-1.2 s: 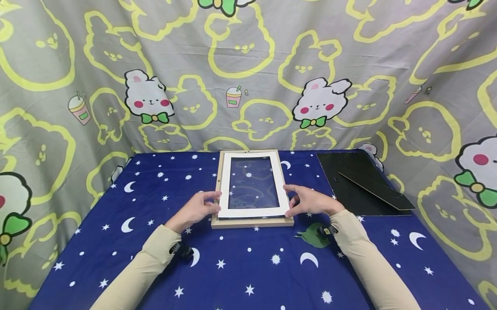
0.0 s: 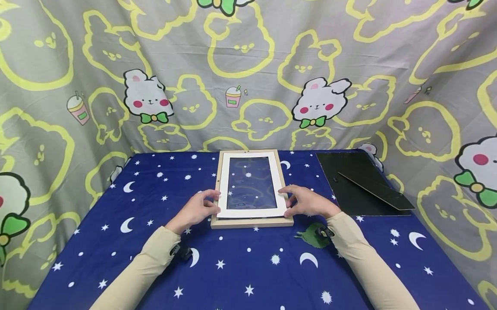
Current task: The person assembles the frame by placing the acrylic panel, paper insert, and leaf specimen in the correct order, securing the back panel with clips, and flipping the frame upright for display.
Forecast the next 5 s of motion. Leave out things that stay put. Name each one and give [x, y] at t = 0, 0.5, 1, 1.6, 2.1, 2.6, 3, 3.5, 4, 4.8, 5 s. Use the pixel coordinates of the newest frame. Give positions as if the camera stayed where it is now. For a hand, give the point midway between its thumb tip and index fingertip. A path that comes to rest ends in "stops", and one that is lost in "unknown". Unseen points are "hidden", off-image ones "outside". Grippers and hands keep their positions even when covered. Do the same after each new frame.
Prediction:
right hand: [283, 205] [282, 206] [283, 204] [293, 199] [295, 200] [302, 211] [312, 224] [318, 235] [316, 236] stops

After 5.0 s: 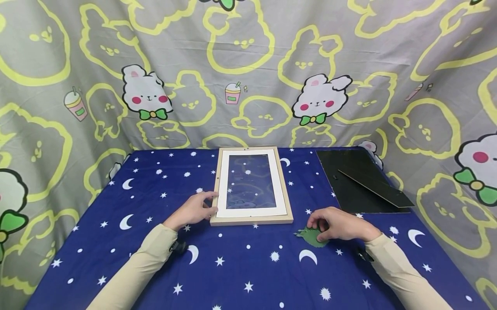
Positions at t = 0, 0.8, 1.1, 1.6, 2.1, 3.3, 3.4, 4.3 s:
green leaf: [313, 237] [313, 238] [313, 238] [314, 238] [312, 231] [293, 208] [292, 207] [275, 186]
right hand: [315, 236] [314, 235] [314, 239] [314, 240] [312, 229] [291, 198] [290, 196] [284, 180]

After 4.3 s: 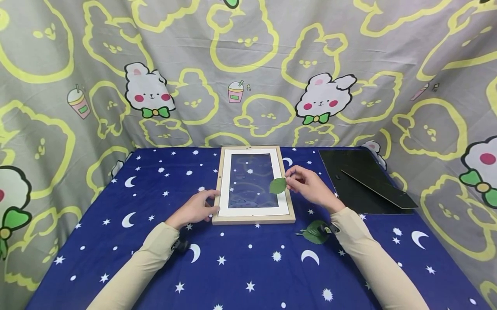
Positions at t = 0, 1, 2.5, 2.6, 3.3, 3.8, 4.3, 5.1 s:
green leaf: [278, 186] [264, 169] [253, 154] [252, 153] [252, 161] stops
right hand: [287, 180] [274, 162] [263, 155] [262, 155] [261, 161] stops

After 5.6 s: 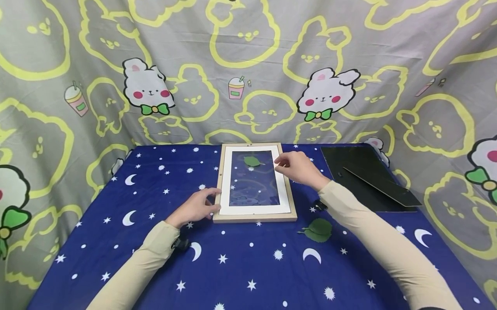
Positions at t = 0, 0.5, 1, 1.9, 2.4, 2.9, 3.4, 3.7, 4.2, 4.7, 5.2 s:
green leaf: [318, 231] [318, 231] [318, 231] [318, 235] [318, 234] [322, 223] [314, 206] [306, 198] [294, 191] [287, 187] [282, 182]
right hand: [276, 167] [286, 187] [301, 213] [312, 228] [312, 225] [308, 213] [301, 193] [298, 184] [293, 177] [289, 173] [289, 170]

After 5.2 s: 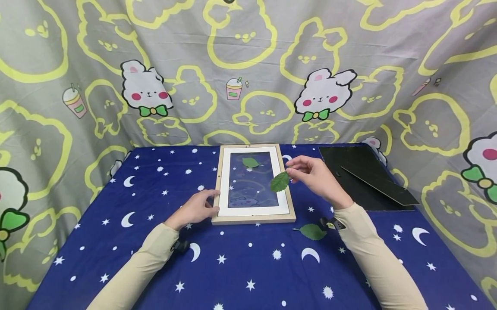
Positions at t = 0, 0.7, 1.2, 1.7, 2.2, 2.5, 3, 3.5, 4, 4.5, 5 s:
green leaf: [280, 182] [268, 166] [263, 160] [254, 164] [255, 166] [253, 170] [250, 172] stops
right hand: [287, 170] [280, 164] [274, 165] [268, 167] [267, 170] [265, 173] [262, 176] [262, 178] [263, 177] [270, 172] [279, 178]

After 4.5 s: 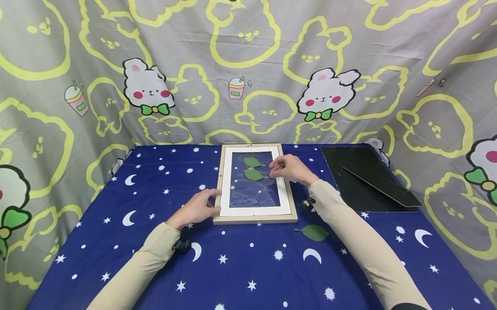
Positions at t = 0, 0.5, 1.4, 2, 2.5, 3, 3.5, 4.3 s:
green leaf: [315, 232] [315, 232] [315, 232] [315, 232] [315, 235] [317, 236] [315, 209] [289, 193]
right hand: [272, 172] [281, 178] [301, 208] [303, 231] [300, 235] [299, 229] [300, 198] [279, 178]

